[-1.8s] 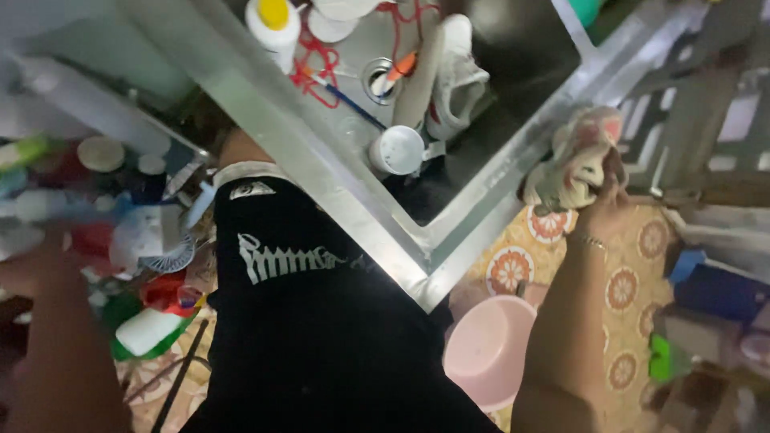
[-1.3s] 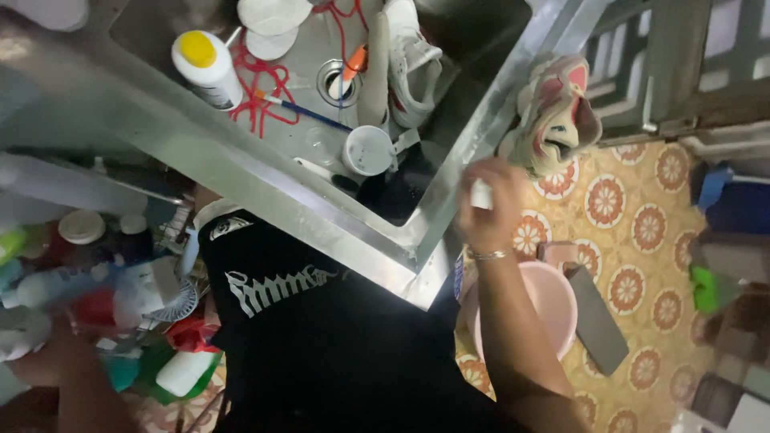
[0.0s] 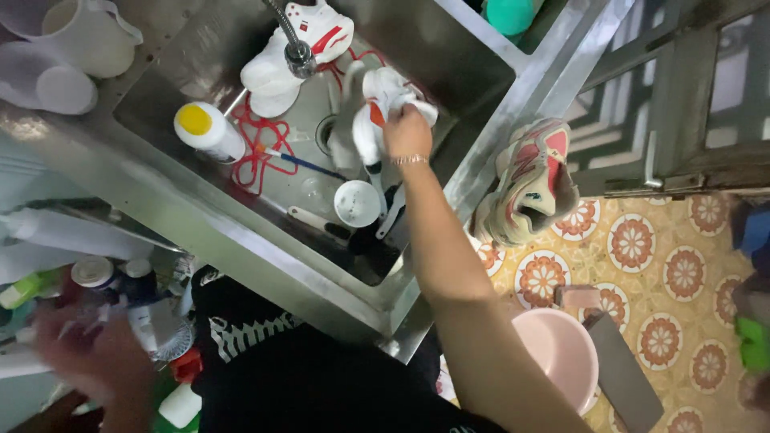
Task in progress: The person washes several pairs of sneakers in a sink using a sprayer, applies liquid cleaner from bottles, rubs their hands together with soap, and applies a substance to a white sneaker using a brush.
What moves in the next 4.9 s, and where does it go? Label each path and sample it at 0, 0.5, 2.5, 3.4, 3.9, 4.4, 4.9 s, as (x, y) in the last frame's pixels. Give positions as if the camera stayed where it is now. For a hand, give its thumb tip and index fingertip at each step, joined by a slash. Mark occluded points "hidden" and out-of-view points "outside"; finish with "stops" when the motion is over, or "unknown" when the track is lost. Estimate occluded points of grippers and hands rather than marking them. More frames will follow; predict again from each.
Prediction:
white sneaker with red stripe: (385, 120) (350, 134) (420, 95) (398, 99) (412, 95) (397, 109) (399, 109)
small clear measuring cup: (46, 82) (46, 82) (46, 82) (46, 82) (46, 82) (22, 65) (15, 63)
flexible chrome faucet sprayer: (298, 57) (298, 57) (298, 57) (346, 61) (294, 41) stops
left hand: (124, 312)/(83, 317) (331, 165)/(336, 152) (265, 13)/(271, 28) (342, 58)/(341, 24) (179, 76)/(141, 46) (60, 70)/(18, 76) (43, 66)/outside
right hand: (389, 111)/(398, 116) (365, 195)/(367, 184) (433, 72)/(425, 75) (404, 80)/(401, 88) (411, 75)/(419, 86) (390, 72)/(416, 66) outside

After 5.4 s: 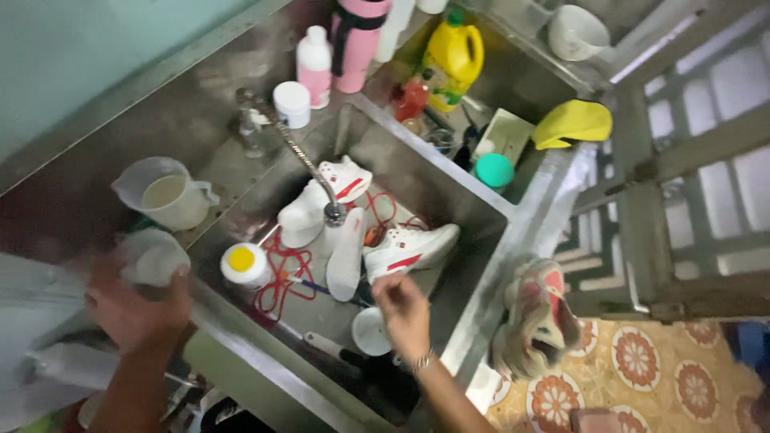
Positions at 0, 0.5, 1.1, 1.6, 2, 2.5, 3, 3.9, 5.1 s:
small clear measuring cup: (153, 259) (364, 377) (484, 414) (513, 418) (521, 427) (521, 427) (521, 427) (521, 427) (518, 420)
tall white cleaner bottle: (247, 266) (247, 266) (247, 266) (278, 281) (312, 288) outside outside outside outside
yellow bottle cap: (241, 259) (241, 259) (241, 259) (273, 317) (312, 389) outside outside outside outside
left hand: (181, 276)/(120, 258) (366, 405)/(343, 352) (323, 368)/(321, 356) (281, 276)/(271, 245) (304, 286)/(293, 266) outside outside outside outside
right hand: (376, 289)/(377, 288) (362, 407)/(371, 351) (451, 426)/(478, 384) (468, 411)/(491, 385) outside outside outside outside (487, 419)/(542, 388)

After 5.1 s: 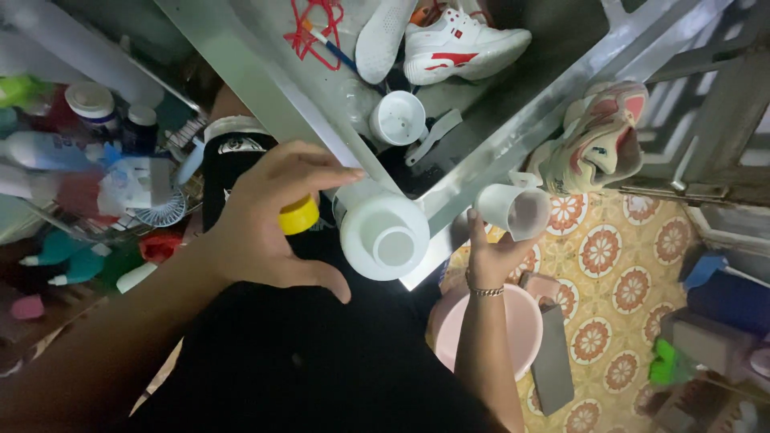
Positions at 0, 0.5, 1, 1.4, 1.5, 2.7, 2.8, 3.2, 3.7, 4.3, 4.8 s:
small clear measuring cup: (514, 209) (496, 221) (472, 216) (468, 218) (467, 217) (430, 128) (424, 131) (407, 101) outside stops
tall white cleaner bottle: (379, 229) (377, 221) (371, 229) (367, 231) (368, 230) (389, 243) (386, 242) (384, 224) (395, 234) (387, 230) (390, 280)
yellow bottle cap: (297, 215) (318, 225) (316, 233) (311, 234) (311, 233) (407, 249) (402, 247) (401, 244) (409, 250) (422, 240) (338, 298)
left hand: (345, 300)/(356, 176) (378, 287)/(393, 187) (374, 281)/(384, 192) (373, 285)/(381, 192) (372, 285)/(381, 193) (407, 290)/(421, 243) (408, 295)/(424, 253) (405, 285)/(419, 262) (393, 278)/(409, 262) (370, 212)/(393, 134) (297, 363)/(364, 328)
right hand: (473, 213)/(542, 202) (501, 207)/(549, 218) (460, 202)/(493, 234) (441, 205)/(479, 252) (450, 207)/(470, 257) (393, 153)/(444, 119) (390, 152)/(434, 119) (385, 114)/(423, 94) (438, 166)/(407, 145) (329, 267)/(349, 206) (343, 209)/(359, 162)

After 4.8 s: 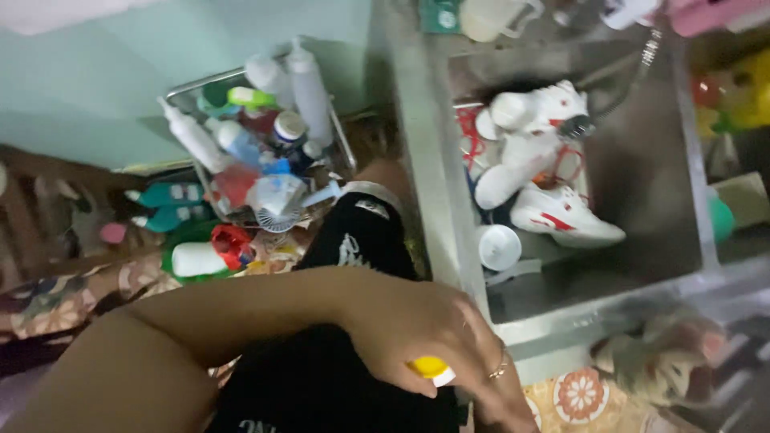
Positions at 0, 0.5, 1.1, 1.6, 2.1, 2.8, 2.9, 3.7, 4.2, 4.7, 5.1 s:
small clear measuring cup: (529, 150) hidden hidden hidden hidden hidden hidden (518, 165) (543, 183) (544, 321) (533, 377)
tall white cleaner bottle: (440, 373) (604, 147) (594, 79) (590, 92) (590, 66) (590, 30) (569, 36) (508, 41) stops
yellow bottle cap: (427, 366) (652, 137) hidden hidden hidden hidden hidden hidden hidden hidden hidden
white plastic jug with handle: hidden hidden hidden hidden hidden hidden hidden (348, 132) (445, 159) (483, 198) (513, 245)
green jug cap: hidden hidden hidden hidden hidden hidden hidden hidden (404, 137) (461, 173) (512, 218)
left hand: (439, 402)/(521, 403) (136, 149)/(130, 128) (179, 296)/(175, 284) (179, 292)/(170, 279) (109, 148)/(93, 145) (153, 128)/(141, 116) (172, 127)/(163, 113) (311, 170)/(309, 155) (399, 213)/(403, 196) (439, 241)/(447, 223) (483, 265)/(483, 265)
right hand: (455, 296)/(490, 270) (547, 149)/(592, 126) (571, 64)/(620, 51) (572, 76)/(629, 65) (545, 60)/(610, 32) (586, 10)/(609, 16) (569, 38)/(596, 44) (503, 171)/(502, 171) (560, 187)/(554, 186) (531, 334)/(537, 344) (494, 373)/(517, 377)

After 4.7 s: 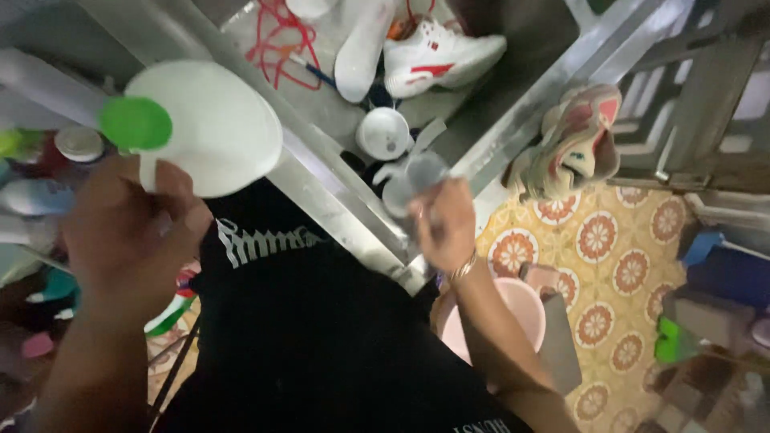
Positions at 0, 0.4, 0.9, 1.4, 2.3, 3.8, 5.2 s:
small clear measuring cup: (415, 184) (422, 248) (454, 240) (454, 240) (454, 240) (454, 240) (441, 241)
white plastic jug with handle: (202, 127) (258, 162) (347, 204) (517, 238) (503, 334) (503, 326) (513, 288)
green jug cap: (135, 123) (218, 137) (324, 173) (541, 194) (551, 334) (507, 301) (430, 215)
left hand: (197, 208)/(177, 189) (237, 209)/(245, 206) (303, 241)/(313, 234) (510, 347)/(497, 334) (543, 349)/(557, 321) (506, 320)/(496, 288) (432, 207)/(446, 211)
right hand: (414, 203)/(422, 208) (397, 263)/(411, 255) (401, 288)/(441, 264) (448, 307)/(563, 154) (479, 383)/(530, 293) (476, 375)/(536, 287) (520, 315)/(552, 255)

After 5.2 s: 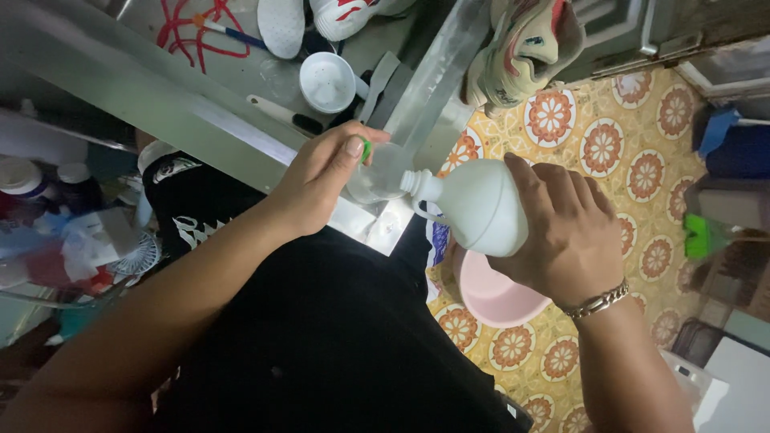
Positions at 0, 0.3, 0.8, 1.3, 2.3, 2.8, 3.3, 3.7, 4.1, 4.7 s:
white plastic jug with handle: (479, 206) (478, 201) (477, 198) (478, 199) (475, 208) (483, 209) (464, 216) (280, 283) outside outside
green jug cap: (365, 150) (364, 150) (367, 152) (367, 151) (366, 116) (446, 133) (390, 102) outside hidden outside
left hand: (358, 139)/(386, 142) (358, 140)/(385, 141) (361, 142)/(386, 144) (362, 142)/(386, 143) (378, 122)/(384, 125) (462, 164)/(461, 120) (416, 148)/(410, 98) unknown
right hand: (496, 233)/(508, 156) (500, 233)/(507, 152) (500, 230)/(505, 150) (498, 228)/(507, 148) (465, 266)/(484, 162) (465, 276)/(500, 153) (436, 281)/(539, 138) (308, 400)/(280, 178) outside outside

